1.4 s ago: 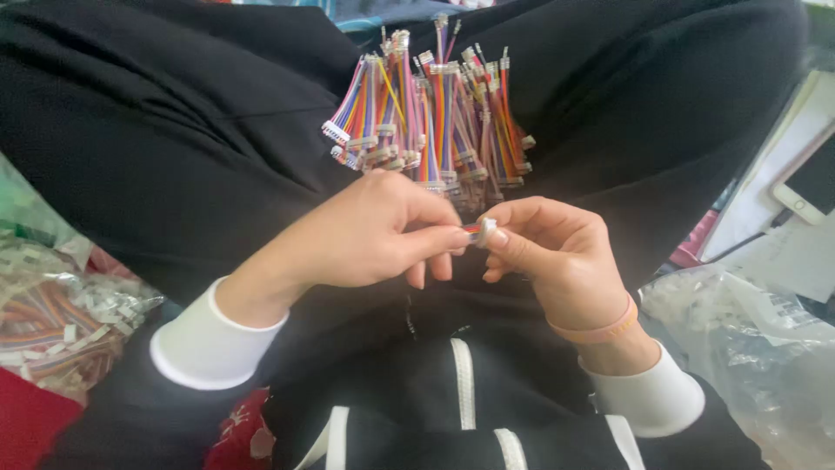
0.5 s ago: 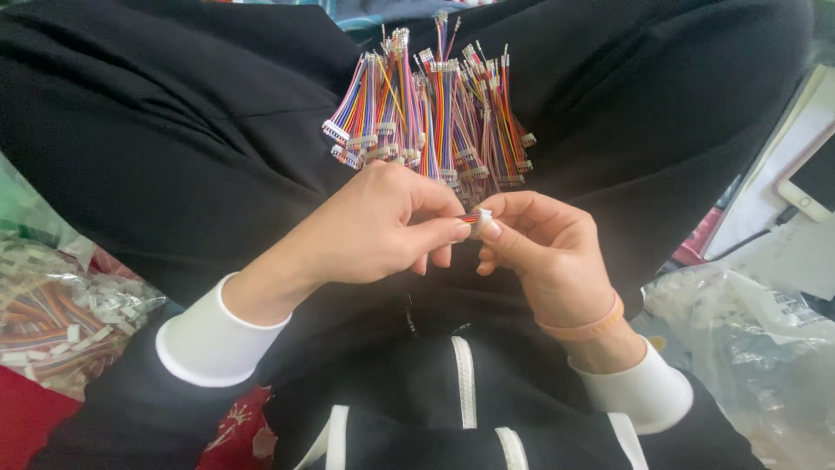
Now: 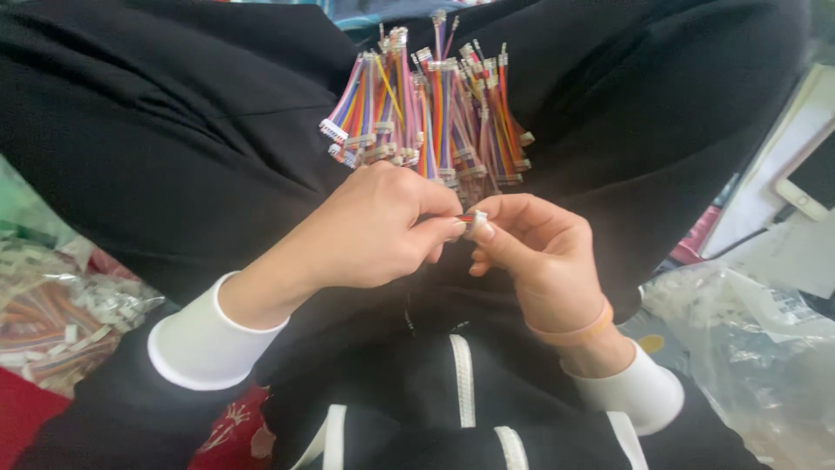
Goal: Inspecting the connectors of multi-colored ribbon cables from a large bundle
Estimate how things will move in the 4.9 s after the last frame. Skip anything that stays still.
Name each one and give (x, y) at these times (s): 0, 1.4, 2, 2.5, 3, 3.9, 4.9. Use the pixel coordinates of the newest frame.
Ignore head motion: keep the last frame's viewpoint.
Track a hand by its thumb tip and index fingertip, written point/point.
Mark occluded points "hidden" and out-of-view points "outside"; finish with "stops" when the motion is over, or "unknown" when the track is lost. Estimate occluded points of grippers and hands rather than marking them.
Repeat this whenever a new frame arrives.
multi-colored ribbon cable: hidden hidden hidden (536, 113) (546, 118) (498, 222) (511, 216)
handful of white connector housings: hidden hidden hidden outside (600, 203) (639, 192) (560, 219)
left hand: (451, 224)/(435, 250) (430, 227)/(434, 214) (429, 215)/(434, 206) (556, 156)/(557, 138) (537, 166)/(538, 121) (535, 186)/(551, 184) (520, 229)/(531, 236)
right hand: (479, 230)/(476, 216) outside outside outside (556, 167)/(536, 196) (574, 170)/(538, 179) (539, 202)/(517, 169)

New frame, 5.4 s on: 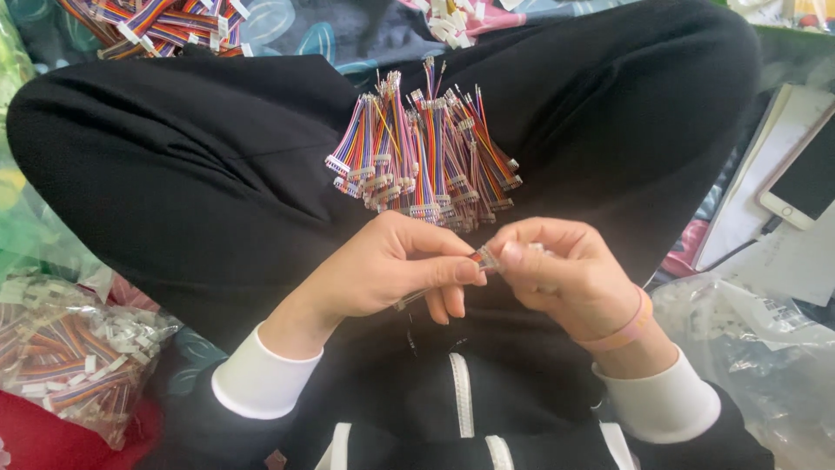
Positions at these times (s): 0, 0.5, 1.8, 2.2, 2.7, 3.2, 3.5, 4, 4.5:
multi-colored ribbon cable: (467, 266) (465, 266) (470, 260) (468, 244) (464, 239) (462, 243) (449, 242) (448, 242) hidden
handful of white connector housings: (538, 255) (548, 255) (542, 258) (523, 251) (522, 250) (516, 259) (521, 252) (548, 224) (575, 196)
left hand: (471, 270)/(481, 282) (469, 276)/(466, 293) (464, 271)/(460, 283) (468, 256)/(460, 277) (456, 255)/(444, 284) (452, 248)/(432, 275) (452, 250)/(434, 254) (449, 251)/(441, 262) (442, 246)/(449, 244)
right hand: (512, 250)/(500, 252) (509, 262)/(490, 246) (495, 271)/(485, 256) (484, 255)/(481, 245) (483, 248)/(477, 233) (473, 257)/(471, 240) (485, 255)/(477, 235) (495, 242)/(479, 235) (522, 179)/(528, 178)

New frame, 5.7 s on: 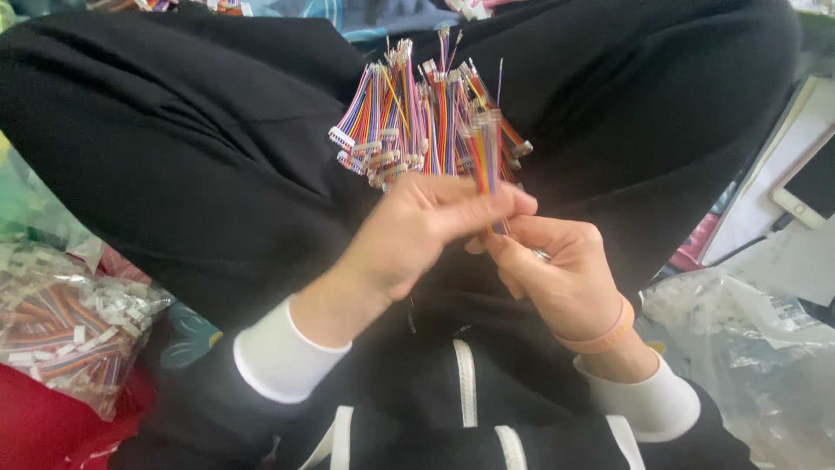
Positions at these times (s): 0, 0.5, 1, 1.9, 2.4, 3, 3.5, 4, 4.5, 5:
multi-colored ribbon cable: (487, 170) (466, 201) (468, 269) (461, 282) (480, 212) (488, 209) (496, 247) (485, 260) (495, 291) (482, 277)
left hand: (505, 202)/(525, 210) (465, 171)/(494, 182) (504, 232)/(515, 237) (501, 238)/(508, 261) (494, 228)/(506, 243) (482, 224)/(495, 233) (491, 260)/(508, 266) (491, 266)/(500, 278) (495, 300)/(504, 310) (481, 286)/(483, 304)
right hand: (496, 247)/(479, 254) (483, 256)/(463, 266) (516, 206)/(489, 213) (494, 228)/(479, 211) (506, 202)/(490, 197) (533, 211)/(498, 171) (520, 232)/(485, 206) (504, 244)/(490, 262) (511, 280)/(498, 273) (520, 276)/(511, 269)

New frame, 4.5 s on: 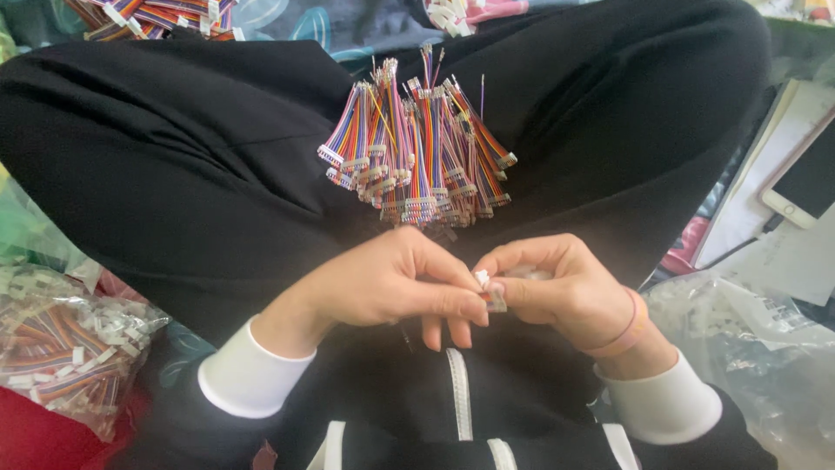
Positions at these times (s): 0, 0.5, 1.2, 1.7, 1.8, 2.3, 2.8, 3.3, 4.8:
multi-colored ribbon cable: (480, 298) (467, 285) (467, 281) (466, 286) (465, 286) (466, 281) (465, 275) (466, 265) (466, 276)
handful of white connector housings: (532, 274) (535, 266) (531, 267) (528, 267) (527, 268) (523, 269) stops
left hand: (479, 306)/(488, 316) (465, 294)/(468, 311) (463, 293)/(468, 307) (463, 293)/(463, 310) (462, 295)/(465, 312) (459, 292)/(462, 305) (455, 287)/(461, 302) (457, 275)/(461, 294) (456, 288)/(458, 303)
right hand: (496, 286)/(484, 280) (505, 282)/(496, 275) (503, 278)/(493, 270) (497, 281)/(490, 272) (497, 282)/(491, 272) (491, 279)/(481, 273) (489, 273)/(481, 262) (480, 275)/(476, 250) (490, 272)/(480, 259)

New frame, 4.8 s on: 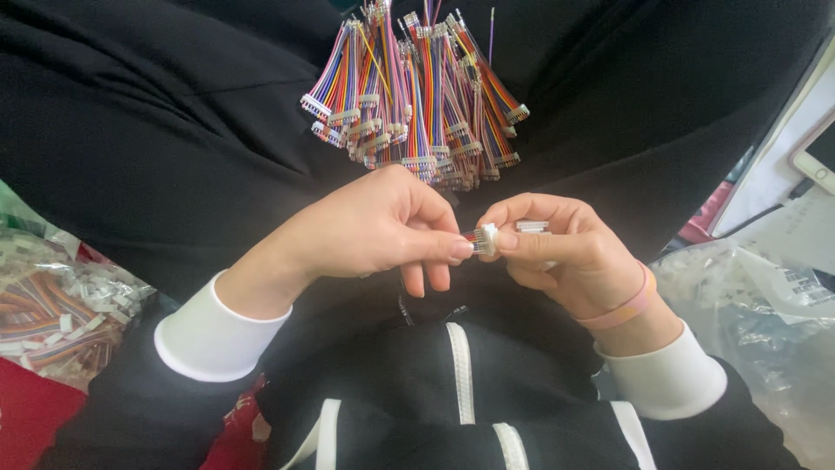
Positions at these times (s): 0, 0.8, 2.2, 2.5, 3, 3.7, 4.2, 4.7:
multi-colored ribbon cable: (472, 242) (471, 215) (465, 230) (459, 233) (460, 223) (450, 226) hidden hidden
handful of white connector housings: (532, 228) (528, 223) (519, 230) (522, 235) (519, 227) (515, 225) (526, 211) (507, 186)
left hand: (461, 254)/(464, 271) (477, 230)/(465, 257) (453, 231)/(441, 250) (437, 235)/(420, 250) (446, 222)/(444, 241) (445, 231)/(437, 245) (435, 156)/(391, 155) (417, 144)/(393, 158)
right hand: (499, 238)/(488, 223) (489, 227)/(484, 207) (478, 242)/(473, 232) (477, 246)/(472, 233) (479, 234)/(476, 223) (476, 236)/(467, 222) (485, 191)/(475, 205) (472, 164)/(452, 155)

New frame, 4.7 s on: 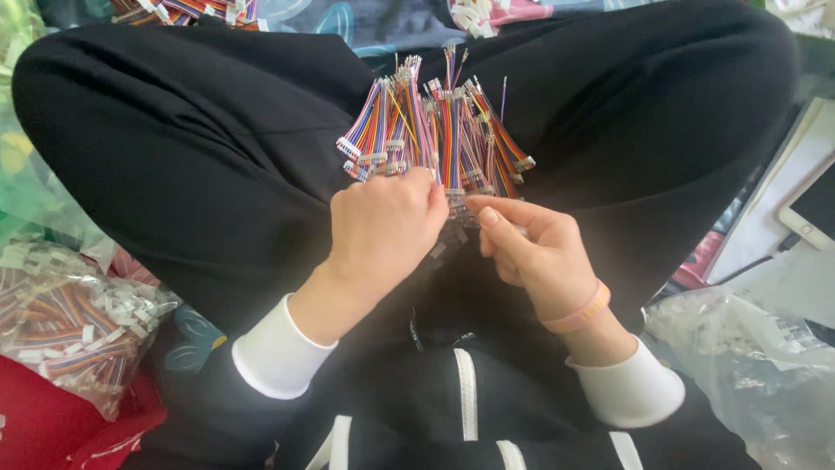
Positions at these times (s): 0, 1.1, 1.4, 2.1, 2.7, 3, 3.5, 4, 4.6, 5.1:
multi-colored ribbon cable: (432, 154) (449, 250) (455, 288) (478, 253) (483, 269) (484, 282) (469, 280) (475, 269) (474, 264) (475, 250)
handful of white connector housings: (521, 231) hidden hidden (525, 250) (521, 255) (525, 265) (534, 271) (535, 269) (536, 261) (543, 254)
left hand: (440, 189)/(417, 201) (470, 227)/(495, 223) (491, 267)/(506, 270) (472, 267)/(485, 268) (474, 284)/(487, 290) (476, 294)/(489, 302) (468, 290)/(469, 304) (468, 283)/(463, 298) (465, 276)/(461, 288) (469, 273)/(475, 284)
right hand: (490, 211)/(471, 200) (522, 209)/(496, 212) (501, 223)/(475, 228) (506, 234)/(488, 216) (500, 265)/(481, 241) (496, 274)/(480, 263) (511, 267)/(494, 262) (506, 265)/(489, 258) (502, 268)/(491, 256) (500, 251)/(498, 243)

